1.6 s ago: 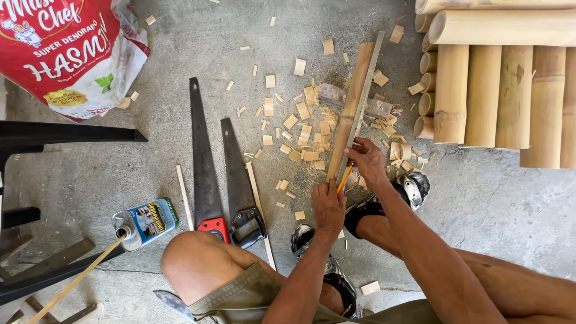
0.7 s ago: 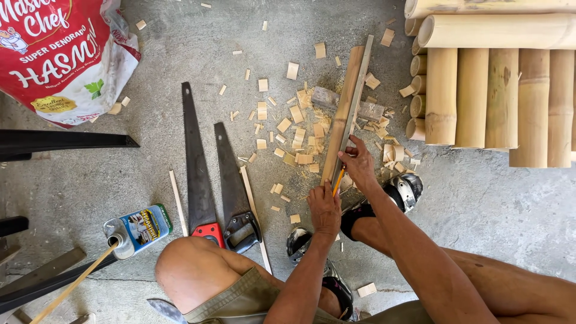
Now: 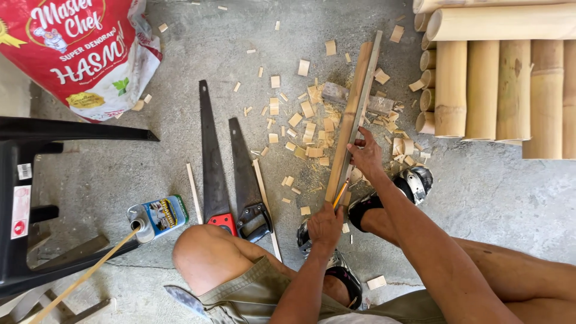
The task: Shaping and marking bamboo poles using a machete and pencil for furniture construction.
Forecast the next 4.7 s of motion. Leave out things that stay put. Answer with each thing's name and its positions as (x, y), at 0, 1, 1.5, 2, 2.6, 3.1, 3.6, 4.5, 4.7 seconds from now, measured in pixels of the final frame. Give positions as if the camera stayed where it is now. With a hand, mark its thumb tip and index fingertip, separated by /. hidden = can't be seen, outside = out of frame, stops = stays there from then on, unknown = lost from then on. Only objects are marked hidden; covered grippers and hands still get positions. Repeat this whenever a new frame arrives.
yellow pencil: (340, 195) (345, 191) (345, 191) (298, 169) (337, 138) (328, 176) (326, 194) (354, 79) (357, 64)
long metal ruler: (360, 112) (361, 113) (361, 114) (356, 128) (356, 131) (358, 130) (359, 125) (353, 130) (353, 131)
left hand: (344, 207)/(331, 211) (343, 200)/(335, 208) (343, 201)/(334, 207) (309, 176)/(312, 184) (346, 133)/(348, 133) (336, 174)/(339, 179) (330, 190)/(332, 189) (360, 76)/(363, 75) (366, 59)/(368, 59)

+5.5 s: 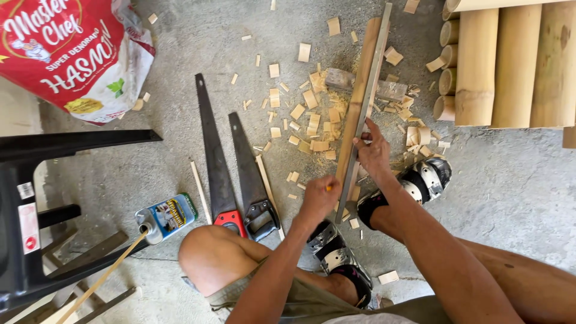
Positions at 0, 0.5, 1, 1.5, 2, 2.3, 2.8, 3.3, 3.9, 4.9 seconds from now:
yellow pencil: (329, 188) (268, 218) (172, 264) (241, 285) (233, 271) (256, 249) (263, 250) (267, 262) (195, 291) (404, 170)
long metal ruler: (364, 112) (365, 102) (224, 120) (243, 186) (241, 187) (245, 199) stops
thick bamboo pole: (355, 108) (355, 108) (355, 108) (363, 103) (364, 114) (356, 106) (360, 107) (369, 101) outside (460, 169)
thin flat bamboo strip: (271, 197) (271, 197) (271, 197) (271, 197) (271, 197) (271, 197) (271, 197) (270, 210) (215, 210) (509, 150)
left hand: (338, 186)/(340, 189) (338, 192)/(331, 193) (191, 260)/(180, 253) (244, 279)/(240, 276) (239, 272)/(234, 266) (272, 258)/(266, 256) (277, 260)/(273, 258) (270, 275)/(272, 269) (202, 286)/(202, 284) (421, 180)/(419, 166)
right hand: (354, 139)/(367, 118) (344, 150)/(354, 133) (367, 159)/(373, 144) (356, 184)/(363, 172) (363, 184)/(375, 169) (353, 187)/(369, 169) (320, 183)/(343, 164) (349, 152)/(351, 144) outside (509, 198)/(503, 172)

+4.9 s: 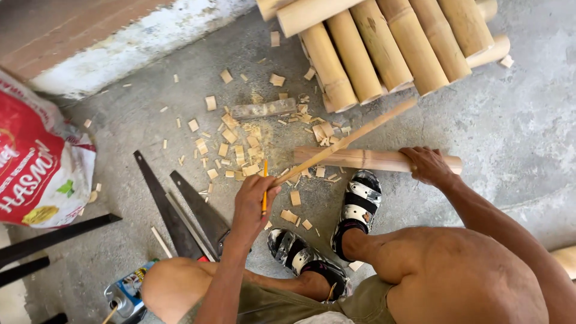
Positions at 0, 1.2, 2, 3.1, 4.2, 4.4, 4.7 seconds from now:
yellow pencil: (265, 186) (323, 153) (321, 153) (336, 156) (332, 157) (331, 156) (268, 160)
thin flat bamboo strip: (344, 142) (371, 161) (370, 160) (373, 156) (369, 157) (368, 156) (374, 156)
left hand: (280, 188)/(277, 179) (329, 160)/(331, 151) (327, 159)/(329, 152) (337, 161)/(339, 151) (332, 162)/(337, 153) (334, 158)/(335, 149) (272, 153)/(272, 146)
right hand: (415, 171)/(401, 152) (365, 169)/(367, 155) (364, 164)/(363, 159) (367, 163)/(367, 158) (360, 164)/(361, 159) (360, 164)/(362, 159) (367, 159)/(368, 155)

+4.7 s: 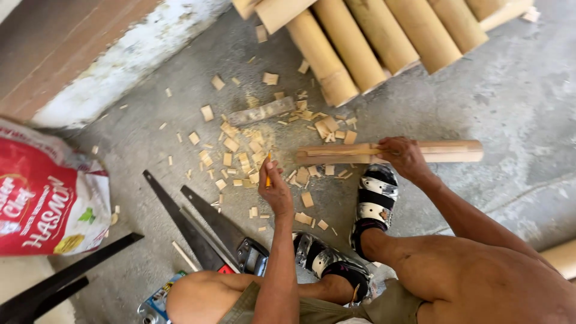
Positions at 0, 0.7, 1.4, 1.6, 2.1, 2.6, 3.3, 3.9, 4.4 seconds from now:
yellow pencil: (269, 173) (280, 178) (299, 168) (300, 171) (313, 153) (472, 123) (490, 123) (386, 127) (293, 196)
thick bamboo pole: (390, 154) (391, 155) (394, 154) (394, 155) (397, 157) (362, 158) (363, 162) (376, 155) (376, 155)
thin flat bamboo strip: (385, 149) (370, 154) (375, 154) (377, 155) (411, 152) (419, 140) (432, 129) (448, 115) (404, 133)
left hand: (272, 165)/(272, 156) (282, 176)/(285, 168) (304, 165)/(306, 160) (304, 167)/(306, 163) (323, 152)/(323, 148) (477, 135)/(465, 137) (487, 137)/(479, 136) (399, 128)/(398, 127) (298, 190)/(296, 182)
right hand: (378, 154)/(379, 148) (378, 156)/(378, 151) (380, 155)/(380, 150) (380, 155)/(380, 150) (381, 156)/(382, 149) (370, 154)/(372, 146) (367, 159)/(373, 151) (382, 139)/(382, 134) (389, 134)/(390, 134)

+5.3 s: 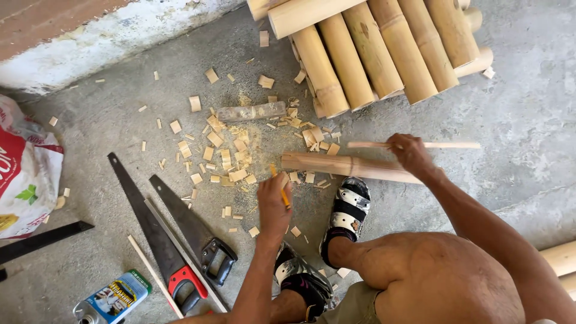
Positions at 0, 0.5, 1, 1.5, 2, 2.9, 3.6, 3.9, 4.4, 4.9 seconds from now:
yellow pencil: (281, 187) (275, 220) (247, 221) (286, 188) (298, 185) (299, 185) (297, 187) (298, 183) (301, 192) (301, 182)
thick bamboo pole: (362, 167) (368, 168) (374, 176) (390, 199) (395, 205) (395, 207) (395, 209) (395, 208) (400, 204) (398, 209)
thin flat bamboo strip: (413, 145) (450, 179) stops
left hand: (293, 185)/(287, 174) (279, 213)/(277, 205) (257, 219)/(261, 214) (300, 185)/(301, 184) (312, 186)/(313, 185) (317, 187)/(317, 189) (315, 188)/(314, 188) (317, 186)/(317, 186) (317, 195)/(316, 196) (319, 185)/(318, 186)
right hand: (387, 143)/(385, 145) (360, 179)/(353, 157) (378, 188)/(374, 169) (376, 210)/(371, 191) (381, 212)/(371, 197) (373, 219)/(371, 197) (368, 219)/(366, 192) stops

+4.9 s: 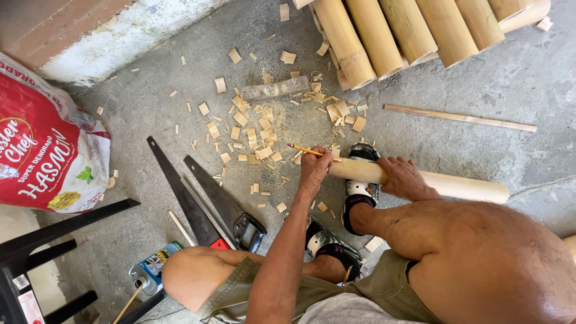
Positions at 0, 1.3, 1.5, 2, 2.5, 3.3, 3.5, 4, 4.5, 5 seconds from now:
yellow pencil: (313, 153) (314, 161) (312, 162) (315, 157) (315, 167) (331, 163) (332, 162) (322, 161) stops
thick bamboo pole: (418, 181) (420, 176) (421, 176) (421, 177) (421, 173) (432, 171) (427, 179) stops
left hand: (331, 154)/(331, 156) (331, 161)/(330, 164) (330, 162)/(330, 165) (331, 158)/(331, 160) (331, 168)/(331, 171) (345, 156)/(342, 146) (348, 158)/(345, 148) (334, 155)/(335, 153) (338, 158)/(337, 157) (338, 162)/(337, 164)
right hand: (383, 189)/(380, 165) (382, 186)/(380, 157) (384, 188)/(383, 161) (384, 188)/(382, 163) (386, 186)/(382, 159) (450, 152)/(455, 145) (416, 168)/(425, 153) (399, 182)/(395, 166) (395, 182)/(392, 165) (395, 183)/(389, 164)

